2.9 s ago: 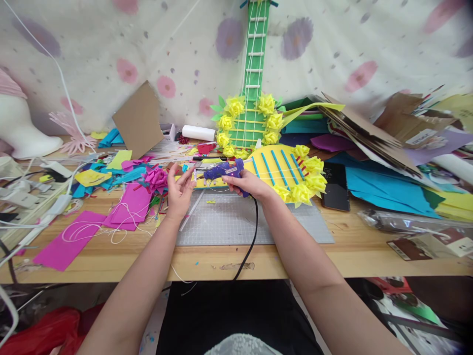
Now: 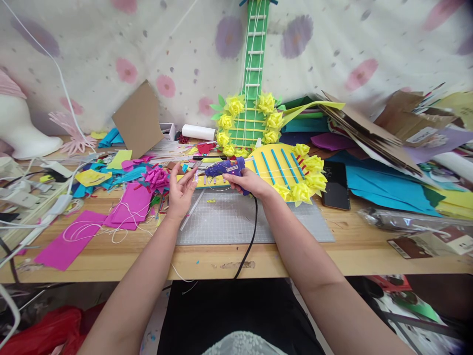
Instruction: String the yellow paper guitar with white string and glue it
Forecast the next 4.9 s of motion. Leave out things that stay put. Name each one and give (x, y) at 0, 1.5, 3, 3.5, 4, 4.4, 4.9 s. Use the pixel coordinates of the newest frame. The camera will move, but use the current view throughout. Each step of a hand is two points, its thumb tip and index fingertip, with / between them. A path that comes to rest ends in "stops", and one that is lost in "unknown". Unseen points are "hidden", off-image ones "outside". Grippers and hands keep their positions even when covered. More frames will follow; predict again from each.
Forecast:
purple hot glue gun: (227, 168) (244, 153) (302, 153) (226, 156) (221, 162) (229, 162) (226, 164)
white string: (190, 172) (178, 175) stops
left hand: (196, 182)/(181, 163) (175, 185)/(184, 165) (176, 185)/(183, 166) unknown
right hand: (222, 176)/(233, 186) (236, 155)/(235, 168) (289, 156)/(287, 163) (211, 167)/(219, 162) (210, 172)/(214, 169) (217, 170)/(222, 168) (213, 172)/(218, 170)

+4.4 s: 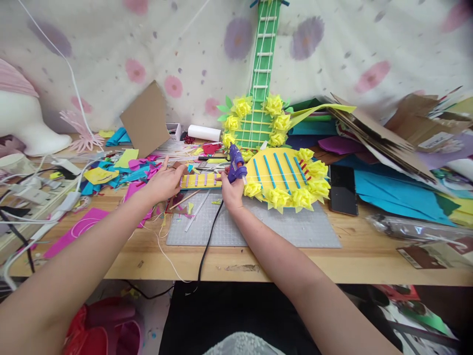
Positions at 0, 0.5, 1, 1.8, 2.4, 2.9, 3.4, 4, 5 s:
purple hot glue gun: (236, 164) (232, 165) (229, 166) (232, 167) (228, 166) (228, 166) (228, 166) (228, 165) (200, 168)
right hand: (223, 171)/(228, 169) (219, 174)/(224, 171) (217, 175)/(222, 172) (219, 174)/(222, 172) (217, 173)/(219, 174) (217, 173)/(219, 173) (218, 172)/(220, 174) (217, 173)/(219, 174) (189, 177)/(201, 181)

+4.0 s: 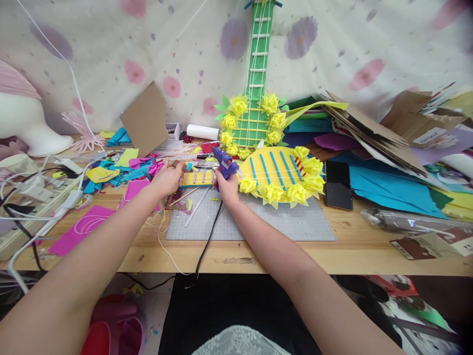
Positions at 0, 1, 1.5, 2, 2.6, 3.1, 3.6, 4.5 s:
purple hot glue gun: (225, 163) (198, 165) stops
left hand: (177, 180)/(185, 166) (180, 181)/(185, 156) stops
right hand: (215, 170)/(217, 172) (187, 174)/(199, 178) (186, 175)/(197, 177) (187, 175)/(197, 177) (187, 174)/(199, 177) (189, 173)/(197, 178) stops

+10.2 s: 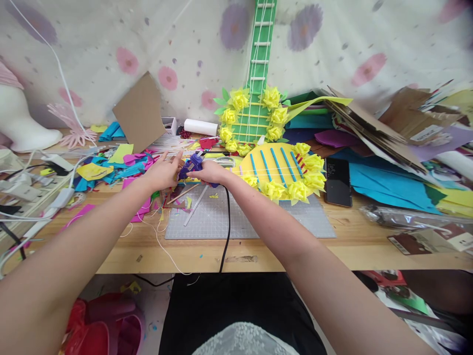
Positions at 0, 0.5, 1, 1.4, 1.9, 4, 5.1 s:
purple hot glue gun: (193, 164) (194, 162) (194, 162) (214, 154) (245, 155) (264, 153) (263, 155)
right hand: (187, 175)/(198, 180) (188, 174)/(198, 178) (187, 172)/(198, 177) (205, 159)/(213, 168) (235, 156)/(235, 170) (255, 153)/(249, 165) (252, 154)/(248, 166)

